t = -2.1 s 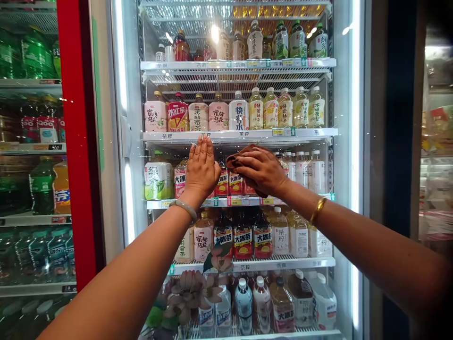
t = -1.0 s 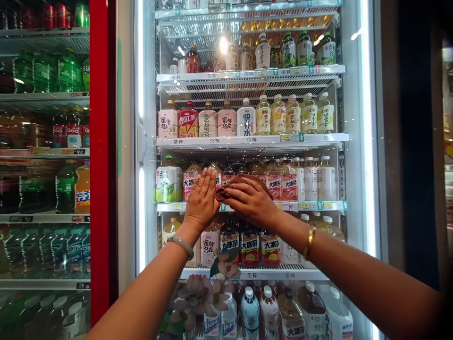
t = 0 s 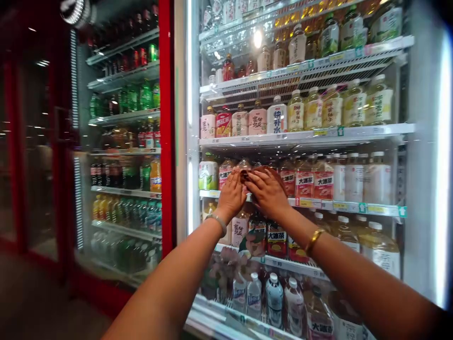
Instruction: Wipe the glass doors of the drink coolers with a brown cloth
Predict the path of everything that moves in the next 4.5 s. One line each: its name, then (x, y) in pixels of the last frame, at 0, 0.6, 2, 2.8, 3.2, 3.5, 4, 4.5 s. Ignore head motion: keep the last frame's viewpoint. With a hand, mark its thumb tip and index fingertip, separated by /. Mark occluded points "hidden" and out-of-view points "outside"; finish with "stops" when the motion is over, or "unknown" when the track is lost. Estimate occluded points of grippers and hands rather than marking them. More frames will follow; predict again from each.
brown cloth: (260, 179) (260, 194) (217, 72) (255, 19) outside outside outside outside
left hand: (244, 188)/(243, 171) (241, 188)/(239, 171) (201, 94)/(200, 67) (226, 53)/(223, 20) (248, 38)/(244, 1) (265, 20)/outside (287, 6)/outside outside
right hand: (252, 193)/(244, 182) (250, 201)/(243, 195) (209, 79)/(200, 75) (248, 33)/(242, 20) (274, 13)/outside (281, 6)/outside outside outside

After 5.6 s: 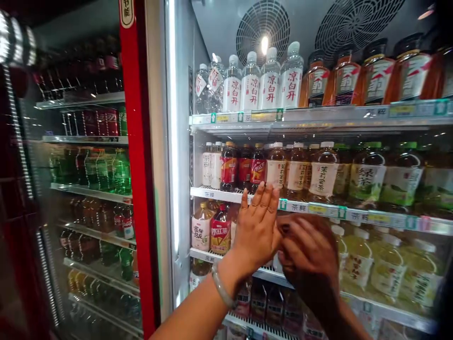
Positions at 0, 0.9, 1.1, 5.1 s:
brown cloth: (301, 236) (169, 166) (157, 111) hidden
left hand: (271, 219)/(276, 188) (152, 171)/(141, 144) (143, 175)/(141, 150) unknown
right hand: (290, 241)/(287, 231) (159, 175)/(152, 171) (162, 124)/(154, 114) unknown

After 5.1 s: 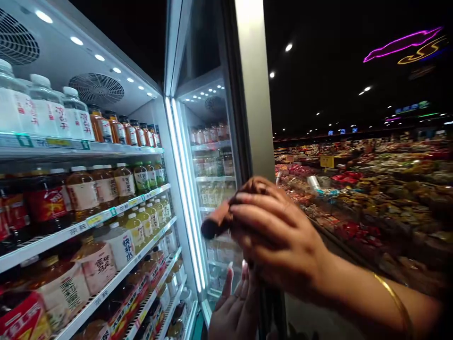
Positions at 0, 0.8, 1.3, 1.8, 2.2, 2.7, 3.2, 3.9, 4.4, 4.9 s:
brown cloth: (237, 208) (285, 188) (256, 136) (264, 92) (242, 102) (241, 126) (236, 134) (219, 133) (210, 133) (206, 135)
silver-framed glass cooler door: (226, 222) (242, 209) (222, 195) (212, 195) stops
right hand: (241, 248)/(230, 249) (272, 213)/(262, 205) (257, 141)/(249, 132) (260, 98)/(259, 85) (241, 102)/(240, 95) (238, 130)/(235, 122) (234, 138)/(230, 131) (215, 138)/(212, 132) (208, 137)/(205, 132) (203, 141)/(200, 136)

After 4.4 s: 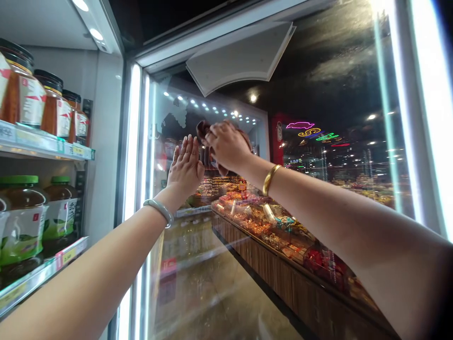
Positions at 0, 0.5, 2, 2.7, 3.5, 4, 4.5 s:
brown cloth: (216, 142) (205, 144) (208, 173) (241, 206) (251, 221) (282, 243) (315, 265)
left hand: (200, 162)/(196, 141) (188, 169)/(184, 147) (190, 197)/(188, 176) (205, 219)/(203, 197) (233, 232)/(230, 208) (256, 244)/(252, 216) (288, 266)/(285, 231)
right hand: (214, 147)/(205, 139) (197, 152)/(190, 143) (200, 189)/(195, 176) (231, 220)/(224, 207) (247, 237)/(239, 222) (276, 259)/(265, 242) (316, 279)/(304, 264)

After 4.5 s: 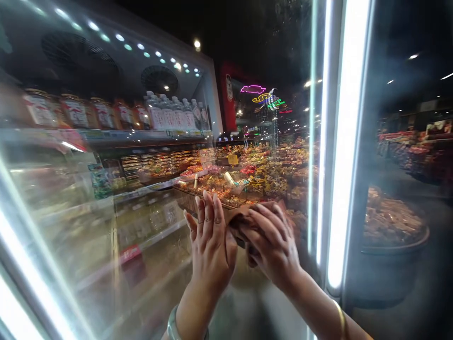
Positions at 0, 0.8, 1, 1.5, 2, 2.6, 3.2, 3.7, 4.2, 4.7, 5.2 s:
brown cloth: (249, 222) (266, 233) (289, 260) (277, 250) (253, 245) (197, 226) (163, 262) (133, 254) (167, 290) (190, 295) (214, 300)
left hand: (226, 230)/(219, 202) (245, 259)/(242, 231) (237, 267)/(232, 238) (221, 278)/(215, 251) (194, 271)/(181, 251) (175, 274)/(159, 254) (149, 284)/(129, 269) (132, 293)/(107, 277) (135, 312)/(116, 294) (164, 311)/(151, 290) (188, 312)/(178, 290)
right hand: (250, 233)/(240, 225) (263, 249)/(254, 242) (285, 268)/(279, 262) (270, 264)/(266, 257) (242, 262)/(236, 255) (191, 252)/(180, 242) (156, 288)/(143, 280) (123, 278)/(116, 269) (153, 318)/(141, 314) (186, 322)/(176, 324) (213, 325)/(200, 321)

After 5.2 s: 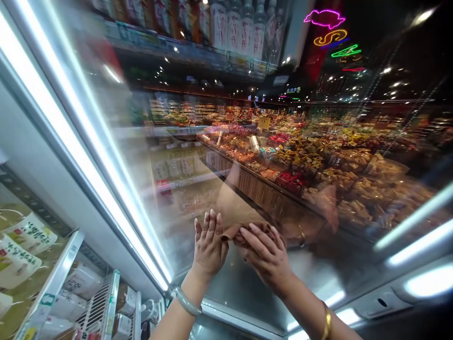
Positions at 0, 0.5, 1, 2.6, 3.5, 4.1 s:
brown cloth: (249, 234) (274, 248) (303, 254) hidden (273, 228) (275, 228)
left hand: (222, 235)/(220, 218) (241, 245)/(244, 228) (260, 257)/(266, 240) (273, 253)/(282, 238) (254, 243)/(259, 227) (235, 239)/(238, 224)
right hand: (247, 249)/(236, 243) (271, 258)/(261, 253) (301, 265)/(288, 261) unknown

